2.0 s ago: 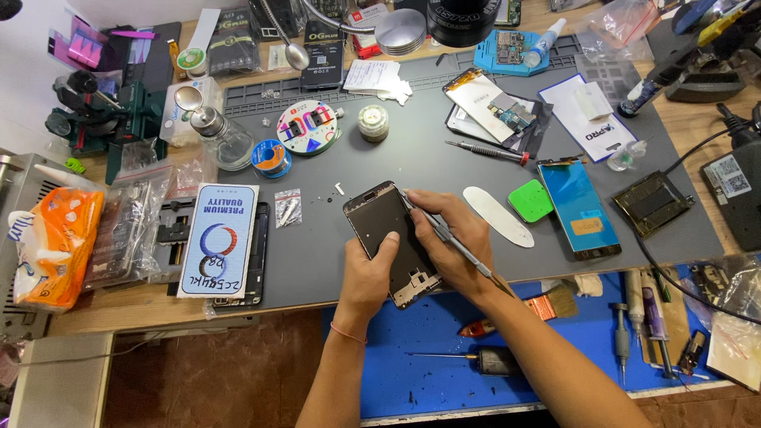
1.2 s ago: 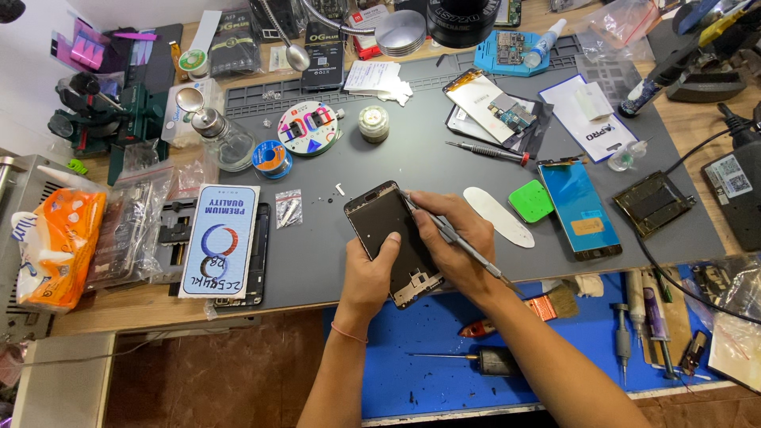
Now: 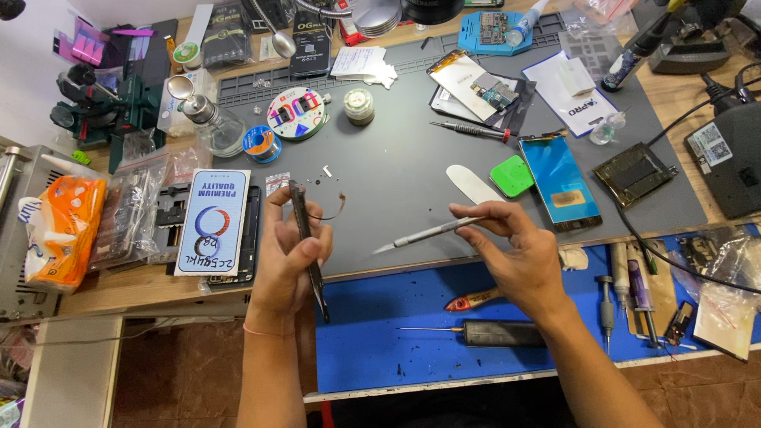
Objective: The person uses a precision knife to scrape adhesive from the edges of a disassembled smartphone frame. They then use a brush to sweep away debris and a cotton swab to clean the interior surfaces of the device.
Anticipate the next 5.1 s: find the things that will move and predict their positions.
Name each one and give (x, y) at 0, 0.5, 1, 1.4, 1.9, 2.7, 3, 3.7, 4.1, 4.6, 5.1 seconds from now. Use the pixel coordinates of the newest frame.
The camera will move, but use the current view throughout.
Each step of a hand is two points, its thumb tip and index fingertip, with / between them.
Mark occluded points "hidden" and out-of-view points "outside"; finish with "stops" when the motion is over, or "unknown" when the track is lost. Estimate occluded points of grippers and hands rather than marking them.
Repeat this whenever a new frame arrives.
black smartphone frame: (309, 250) (280, 238) (356, 249) (291, 282) (330, 280) (361, 266) (366, 263) stops
silver precision knife: (430, 232) (465, 347) (535, 324) (560, 314) (513, 309) (468, 311) (452, 306) (443, 288) (446, 286) (443, 284) (433, 273)
left hand: (318, 239)/(295, 188) (286, 234)/(261, 177) (374, 274)/(354, 208) (281, 318)/(314, 232) (333, 319)/(342, 239) (383, 296)/(362, 234) (379, 289)/(360, 232) stops
right hand: (462, 229)/(466, 208) (409, 328)/(437, 311) (490, 308)/(428, 307) (497, 280)/(481, 287) (475, 286)/(460, 264) (437, 290)/(430, 269) (422, 286)/(416, 272) (413, 268)/(405, 266) (412, 267)/(407, 269) (409, 263)/(403, 265) (396, 248)/(390, 252)

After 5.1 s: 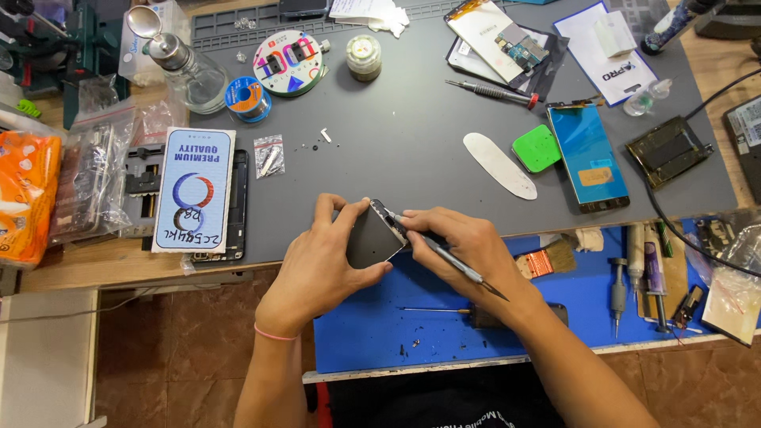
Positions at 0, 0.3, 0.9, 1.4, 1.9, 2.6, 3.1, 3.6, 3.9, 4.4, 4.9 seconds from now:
silver precision knife: (449, 258) (440, 248) (464, 267) (465, 268) (459, 262) (458, 261) (445, 246) (442, 244) (465, 276) (450, 261) (478, 288)
right hand: (409, 230)/(402, 234) (402, 223)/(395, 225) (425, 246)/(411, 243) (427, 248)/(417, 246) (422, 239)/(409, 234) (420, 246)/(406, 242) (407, 229)/(397, 227) (401, 224)/(395, 221) (428, 255)/(415, 249) (415, 239)/(403, 234) (438, 268)/(426, 255)

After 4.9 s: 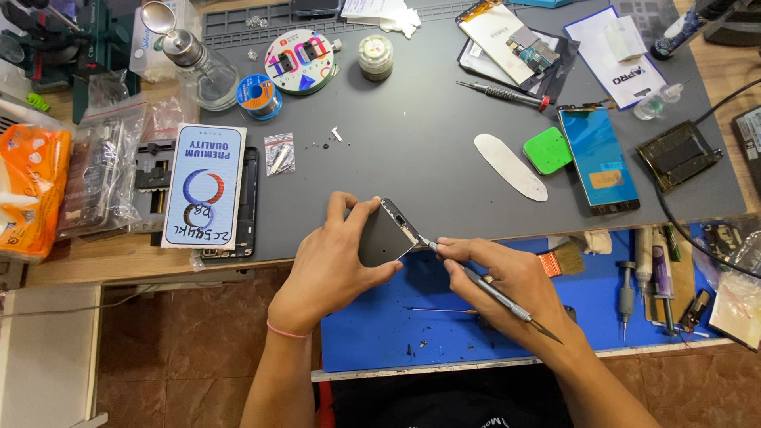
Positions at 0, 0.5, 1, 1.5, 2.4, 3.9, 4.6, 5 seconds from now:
black smartphone frame: (382, 238) (381, 238) (379, 239) (410, 258) (414, 233) (394, 186) (389, 189) (389, 189)
silver precision knife: (490, 289) (464, 260) (457, 237) (498, 229) (550, 249) (466, 240) (501, 277) (500, 277)
left hand: (399, 266)/(378, 202) (399, 267)/(378, 202) (393, 271)/(375, 208) (411, 291)/(430, 201) (415, 246)/(387, 184) (406, 191)/(411, 162) (394, 177)/(407, 169) (395, 175)/(407, 169)
right hand: (450, 269)/(437, 255) (425, 241)/(416, 227) (421, 221)/(406, 214) (453, 226)/(446, 205) (501, 230)/(495, 218) (411, 250)/(444, 204) (467, 254)/(463, 241) (467, 253)/(459, 240)

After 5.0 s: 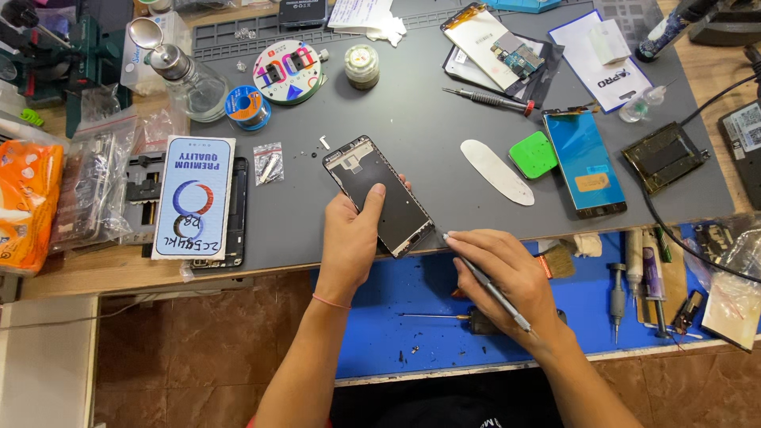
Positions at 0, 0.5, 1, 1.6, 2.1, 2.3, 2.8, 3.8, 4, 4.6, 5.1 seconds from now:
silver precision knife: (487, 283) (492, 277) (497, 283) (488, 271) (449, 227) (433, 207) (429, 157) (501, 271) (479, 254) (453, 184) (438, 162)
left hand: (384, 182)/(396, 175) (384, 184)/(395, 176) (384, 185)/(395, 177) (385, 183)/(396, 178) (376, 192)/(383, 197) (377, 190)/(383, 195) (375, 191)/(386, 191) (384, 185)/(397, 182) (381, 186)/(394, 183) (379, 186)/(389, 186) (380, 193)/(391, 194)
right hand: (456, 259)/(447, 246) (454, 246)/(445, 236) (460, 257)/(449, 246) (450, 246)/(436, 232) (413, 203)/(402, 193) (399, 184)/(386, 172) (379, 154)/(383, 143) (445, 241)/(448, 240) (433, 223)/(435, 225) (399, 171)/(399, 164) (380, 154)/(381, 145)

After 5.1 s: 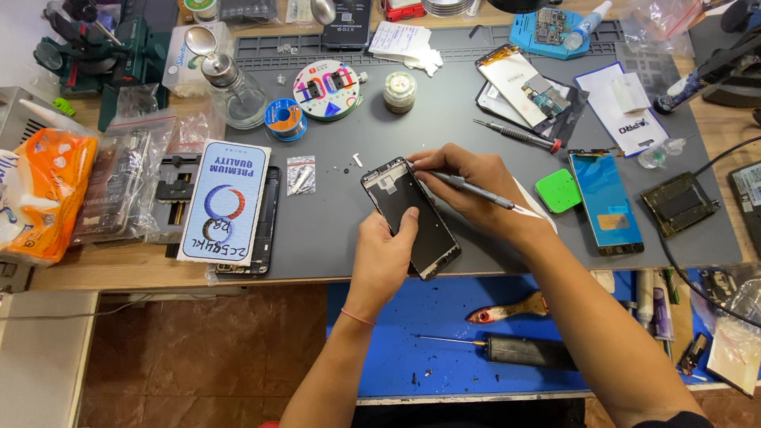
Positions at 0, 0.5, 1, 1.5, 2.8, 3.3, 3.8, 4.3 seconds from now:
silver precision knife: (473, 189) (492, 198) (549, 274) (500, 174) (536, 255) (488, 183) (541, 263) (535, 334)
left hand: (407, 213)/(415, 215) (405, 210)/(413, 206) (417, 207)/(427, 200) (416, 203)/(423, 207) (418, 208)/(427, 203) (403, 217)/(410, 221) (419, 209)/(427, 202) (416, 210)/(431, 200)
right hand: (418, 176)/(419, 168) (440, 204)/(436, 197) (486, 264)/(481, 258) (429, 175)/(425, 163) (475, 250)/(471, 245) (425, 177)/(423, 172) (470, 247)/(471, 244) (555, 336)/(545, 333)

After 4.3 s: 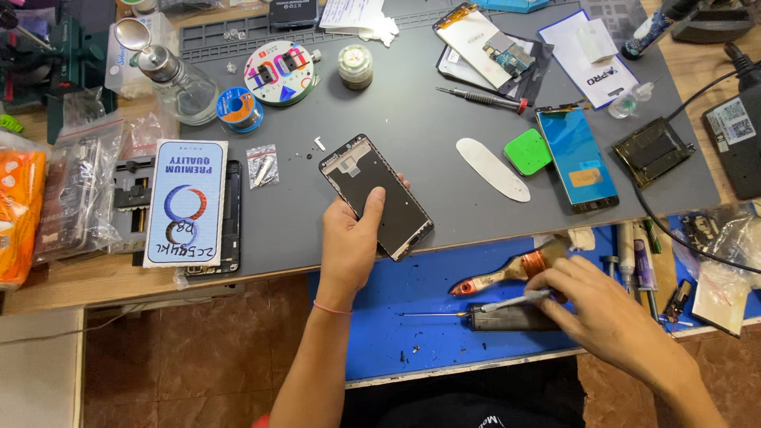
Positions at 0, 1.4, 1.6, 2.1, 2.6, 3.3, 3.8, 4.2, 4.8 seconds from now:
black smartphone frame: (376, 196) (398, 213) (403, 210) (368, 209) (378, 213) (399, 205) (397, 205) (395, 205) (374, 202)
silver precision knife: (517, 301) (588, 287) stops
red-tipped wooden brush: (511, 270) (532, 246) (620, 251) (564, 248) (519, 281) stops
left hand: (379, 189)/(396, 178) (403, 213)/(417, 199) (404, 206)/(420, 212) (360, 223)/(370, 214) (385, 209)/(402, 189) (414, 220)/(410, 194) (408, 216)/(407, 206) (408, 217)/(404, 205) (378, 192)/(393, 176)
right hand: (538, 301)/(529, 299) (455, 238)/(466, 230) (470, 215)/(478, 195) (474, 234)/(491, 248) (442, 253)/(440, 246) (419, 185)/(422, 186) (433, 165)/(472, 193) (408, 177)/(407, 185) (446, 267)/(455, 279)

